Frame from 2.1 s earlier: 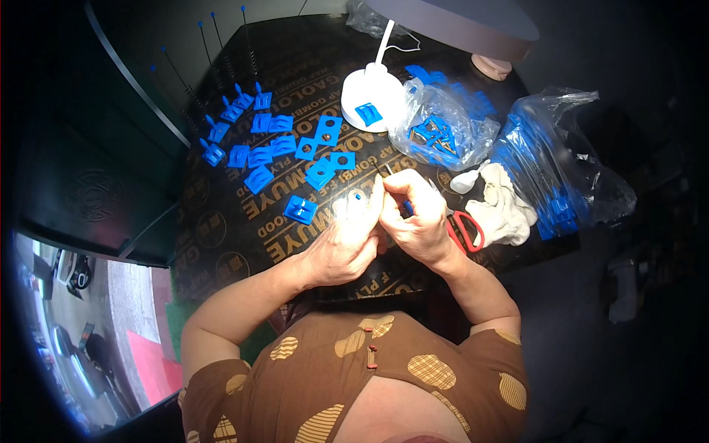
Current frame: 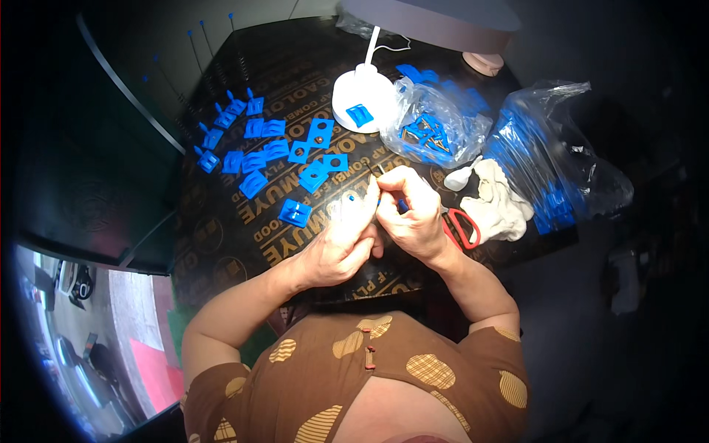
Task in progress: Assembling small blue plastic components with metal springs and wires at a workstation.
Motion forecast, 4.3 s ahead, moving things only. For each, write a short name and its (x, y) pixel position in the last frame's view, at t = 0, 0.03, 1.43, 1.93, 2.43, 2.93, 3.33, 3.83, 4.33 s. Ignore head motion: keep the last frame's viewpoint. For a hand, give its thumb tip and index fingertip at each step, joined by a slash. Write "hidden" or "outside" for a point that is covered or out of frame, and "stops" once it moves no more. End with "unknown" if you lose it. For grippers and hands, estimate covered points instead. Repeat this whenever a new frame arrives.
left hand: (367, 240)/(374, 181) (368, 240)/(375, 181) (353, 232)/(383, 185) (339, 221)/(375, 177) (337, 223)/(373, 179) (362, 239)/(375, 179) (365, 240)/(372, 178) (365, 240)/(371, 177) (368, 246)/(377, 184)
right hand: (377, 197)/(379, 183) (378, 197)/(380, 182) (380, 193)/(379, 185) (381, 192)/(385, 181) (379, 191)/(380, 183) (379, 197)/(384, 188) (381, 196)/(382, 189) (379, 201)/(382, 195) (381, 204)/(389, 201)

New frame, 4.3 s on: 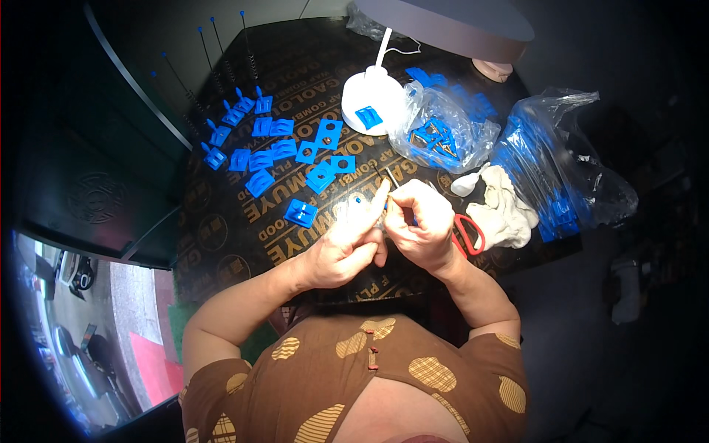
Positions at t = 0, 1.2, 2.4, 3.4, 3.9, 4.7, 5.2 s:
left hand: (373, 248)/(383, 187) (374, 241)/(380, 186) (367, 233)/(378, 183) (358, 204)/(370, 221) (365, 215)/(343, 228) (375, 225)/(377, 209) (373, 289)/(339, 296)
right hand: (387, 207)/(395, 204) (392, 194)/(391, 192) (380, 205)/(384, 198) (415, 179)/(404, 198) (413, 173)/(405, 187) (410, 174)/(406, 188) (400, 186)/(401, 198)

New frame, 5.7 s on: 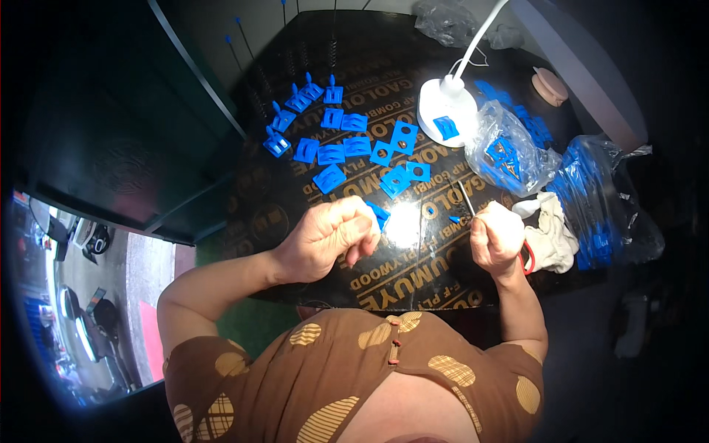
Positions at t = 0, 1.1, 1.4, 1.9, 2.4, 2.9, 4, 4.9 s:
left hand: (367, 222)/(368, 240) (448, 235)/(462, 244) (452, 216)/(467, 223) (443, 205)/(465, 209) (446, 231)/(468, 223) (445, 229)/(459, 226) (440, 232)/(450, 227) (439, 235)/(448, 224)
right hand: (474, 216)/(476, 225) (471, 208)/(476, 216) (474, 208)/(474, 208) (461, 219)/(468, 203) (462, 228)/(467, 217) (454, 233)/(461, 216) (451, 236)/(463, 224) (451, 233)/(463, 226)

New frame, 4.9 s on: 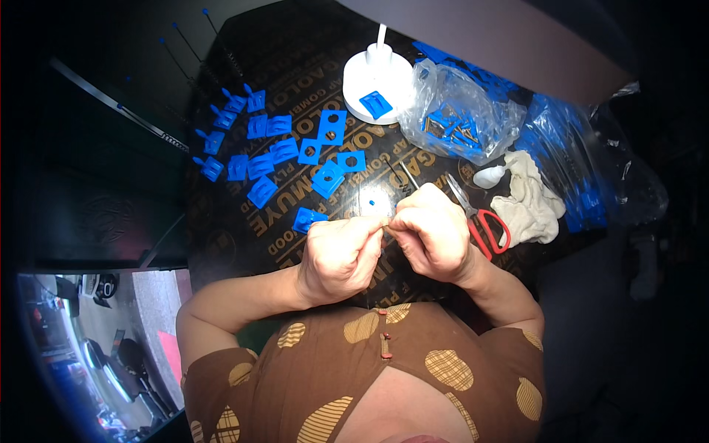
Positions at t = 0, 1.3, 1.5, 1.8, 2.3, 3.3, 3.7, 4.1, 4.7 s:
left hand: (378, 233)/(384, 221) (378, 236)/(393, 230) (380, 236)/(394, 234) (383, 236)/(396, 241) (384, 240)/(405, 242) (389, 244)/(410, 243) (380, 241)/(403, 219) (376, 232)/(397, 201) (385, 241)/(404, 201)
right hand: (392, 229)/(398, 222) (397, 232)/(400, 219) (397, 233)/(401, 219) (397, 235)/(402, 220) (402, 227)/(410, 230) (411, 231)/(414, 240) (416, 229)/(424, 226) (408, 226)/(399, 217) (406, 216)/(406, 212)

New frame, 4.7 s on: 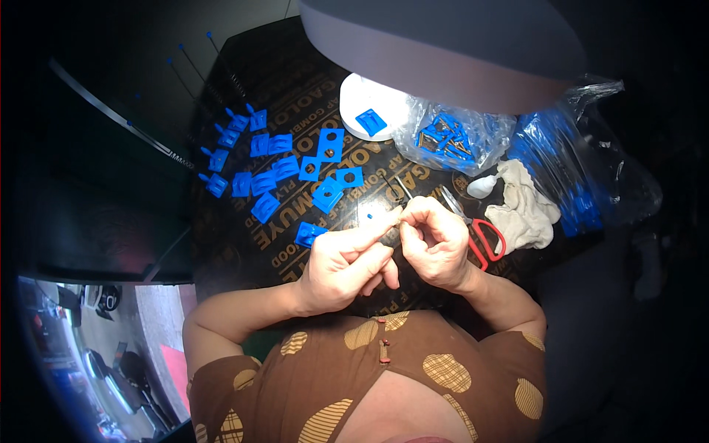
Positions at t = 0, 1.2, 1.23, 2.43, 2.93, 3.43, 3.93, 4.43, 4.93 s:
left hand: (381, 251)/(399, 213) (372, 248)/(408, 224) (372, 248)/(408, 225) (367, 241)/(405, 213) (360, 261)/(389, 233) (371, 270)/(396, 249) (368, 271)/(394, 247) stops
right hand: (401, 227)/(401, 224) (407, 227)/(410, 229) (407, 227)/(411, 229) (421, 224)/(410, 226) (463, 199)/(465, 177) (448, 186)/(442, 184) (453, 185)/(451, 180) (439, 217)/(439, 210) (426, 215)/(427, 200)

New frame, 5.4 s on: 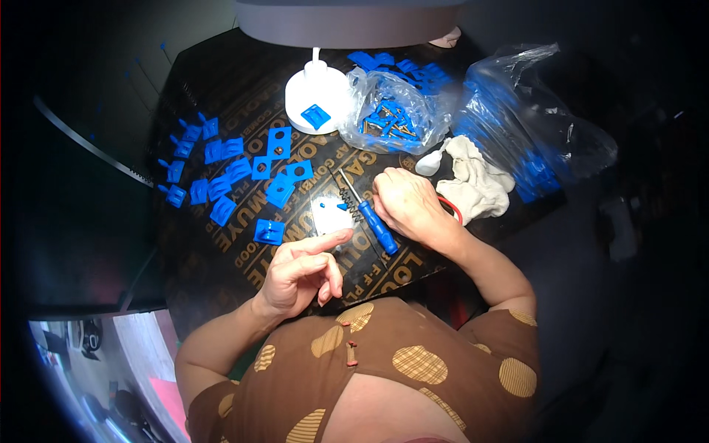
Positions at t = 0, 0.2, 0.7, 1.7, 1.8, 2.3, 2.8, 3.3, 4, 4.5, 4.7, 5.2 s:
left hand: (321, 258)/(348, 236) (317, 255)/(345, 233) (314, 244)/(347, 223) (343, 260)/(361, 256) (356, 281)/(378, 261) (362, 423)/(455, 343) (393, 414)/(461, 323) (325, 274)/(321, 271) (335, 248)/(326, 241) (320, 225)/(308, 241) (324, 222)/(321, 220) (326, 237)/(311, 237)
right hand: (378, 194)/(385, 189) (410, 197)/(417, 192) (455, 165)/(459, 161) (453, 174)/(454, 164) (455, 168)/(457, 157) (448, 165)/(458, 178) (461, 164)/(464, 173) (435, 171)/(449, 143) (378, 201)/(375, 185) (344, 202)/(339, 190) (345, 204)/(336, 197) (349, 202)/(344, 194)

